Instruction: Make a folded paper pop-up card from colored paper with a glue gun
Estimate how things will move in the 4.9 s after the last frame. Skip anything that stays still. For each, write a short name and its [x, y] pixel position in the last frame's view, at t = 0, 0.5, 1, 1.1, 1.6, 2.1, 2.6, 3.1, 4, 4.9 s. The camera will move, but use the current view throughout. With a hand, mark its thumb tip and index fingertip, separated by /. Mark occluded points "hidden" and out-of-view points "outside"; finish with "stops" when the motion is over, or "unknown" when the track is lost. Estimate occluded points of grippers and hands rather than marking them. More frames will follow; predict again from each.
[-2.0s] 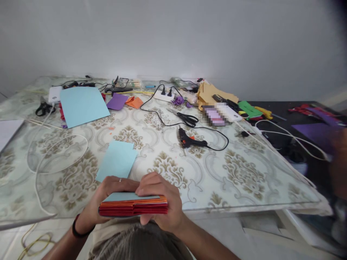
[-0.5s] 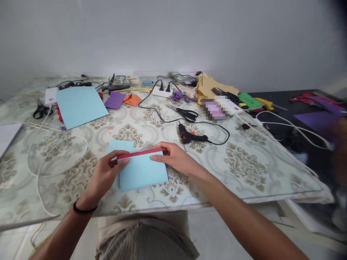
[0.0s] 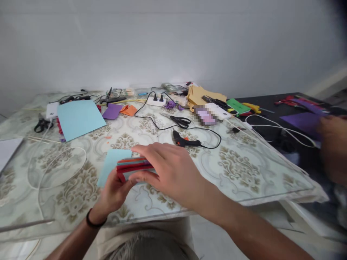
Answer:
folded multicolored paper card with light blue covers: [137, 168] [141, 171] [143, 176] [144, 180] [138, 180] [141, 176] [143, 177] [146, 175] [143, 174] [143, 176]
left hand: [140, 174]/[141, 167] [145, 173]/[146, 165] [144, 177]/[145, 173] [144, 179]/[145, 172] [134, 165]/[136, 167] [141, 182]/[146, 179] [137, 183]/[147, 178] [139, 180]/[140, 160] [133, 180]/[146, 172] [141, 186]/[148, 177]
right hand: [128, 171]/[132, 159] [130, 174]/[129, 142] [134, 176]/[142, 174] [135, 172]/[147, 174] [149, 162]/[157, 173] [152, 164]/[155, 162] [155, 170]/[150, 160] [155, 170]/[150, 162] [153, 167]/[148, 169] [188, 148]/[182, 139]

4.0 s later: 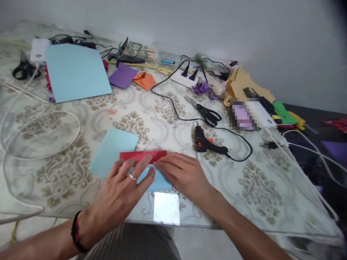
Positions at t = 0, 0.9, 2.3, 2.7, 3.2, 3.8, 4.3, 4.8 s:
black hot glue gun with orange trigger: [207, 144] [203, 142] [145, 156] [147, 156] [152, 158] [155, 158] [162, 158] [170, 158]
left hand: [133, 178]/[151, 171] [141, 184]/[152, 174] [148, 185]/[152, 180] [148, 185]/[152, 181] [146, 184]/[152, 174] [145, 184]/[152, 175] [143, 184]/[150, 175] [142, 184]/[150, 175]
right hand: [161, 167]/[154, 167] [206, 148]/[201, 135] [144, 161]/[150, 163] [148, 161]/[152, 163] [151, 162]/[157, 164] [154, 161]/[160, 165] [156, 162]/[167, 165] [166, 161]/[179, 165]

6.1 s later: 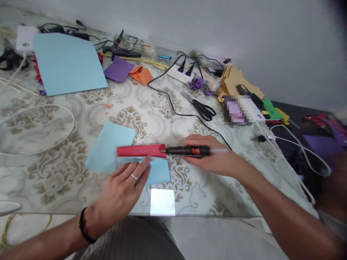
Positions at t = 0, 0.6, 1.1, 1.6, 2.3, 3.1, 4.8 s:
folded multicolored paper card with light blue covers: [143, 165] [144, 164] [143, 164] [142, 165] [141, 165] [141, 164] [82, 220]
black hot glue gun with orange trigger: [188, 151] [193, 152] [201, 140] stops
left hand: [135, 175]/[148, 167] [130, 177]/[149, 167] [129, 177]/[148, 167] [129, 177]/[149, 164] [131, 175]/[147, 163] [124, 174]/[141, 161] [54, 212]/[102, 198]
right hand: [183, 155]/[195, 157] [188, 154]/[201, 158] [204, 146]/[201, 137] [157, 179]/[145, 164] [155, 177]/[143, 159] [150, 177]/[142, 156] [195, 170]/[187, 178]

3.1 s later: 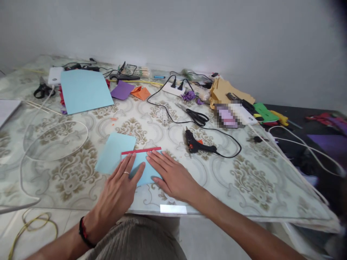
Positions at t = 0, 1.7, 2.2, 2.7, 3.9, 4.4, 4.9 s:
folded multicolored paper card with light blue covers: [143, 166] [98, 199] [105, 231] [128, 173] [144, 162] stops
black hot glue gun with orange trigger: [197, 144] [197, 144] [197, 144] [197, 144] [194, 143] [195, 145] [208, 138]
left hand: [129, 176]/[144, 164] [83, 185]/[111, 188] [111, 195]/[118, 199] [130, 184]/[133, 164] [142, 181]/[152, 165] [143, 173]/[148, 164] [138, 164]/[142, 167]
right hand: [152, 178]/[144, 159] [179, 159]/[174, 165] [183, 177]/[165, 180] [172, 163]/[162, 160] [194, 146]/[191, 143] [200, 149]/[197, 137] [197, 147]/[198, 146]

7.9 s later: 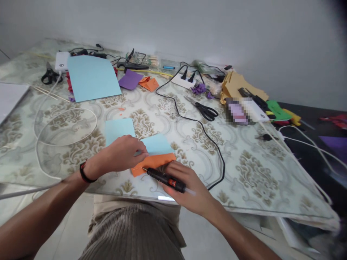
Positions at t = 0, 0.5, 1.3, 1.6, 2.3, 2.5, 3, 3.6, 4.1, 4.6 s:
black hot glue gun with orange trigger: [165, 180] [168, 179] [179, 176] [186, 175] [193, 172] [194, 170] [201, 154] [203, 152] stops
right hand: [164, 182]/[170, 187] [165, 181]/[167, 186] [176, 176]/[184, 183] [182, 175]/[190, 182] [189, 173]/[201, 183] [190, 171]/[200, 180] [197, 159]/[201, 156] [166, 165]/[159, 157] [168, 163]/[159, 161] [168, 164]/[160, 159]

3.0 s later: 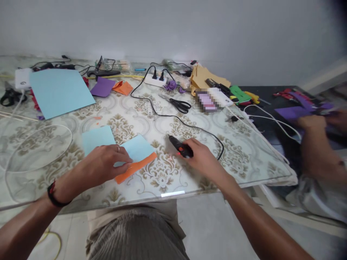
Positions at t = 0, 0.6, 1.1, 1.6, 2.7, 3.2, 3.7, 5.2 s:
folded multicolored paper card with light blue covers: [133, 157] [131, 158] [131, 159] [132, 158] [129, 156] [134, 159] [135, 158] [131, 168]
left hand: [129, 163]/[132, 165] [127, 167]/[130, 168] [121, 167]/[138, 161] [129, 166]/[142, 154] [130, 181]/[146, 163] [144, 152]/[158, 150] [149, 153]/[156, 153] [140, 153]/[133, 148]
right hand: [178, 153]/[180, 149] [148, 165]/[140, 159] [151, 163]/[142, 163] [151, 164]/[143, 161] [163, 167]/[147, 157] [192, 139]/[191, 142] [195, 140]/[190, 140] [163, 125]/[162, 131]

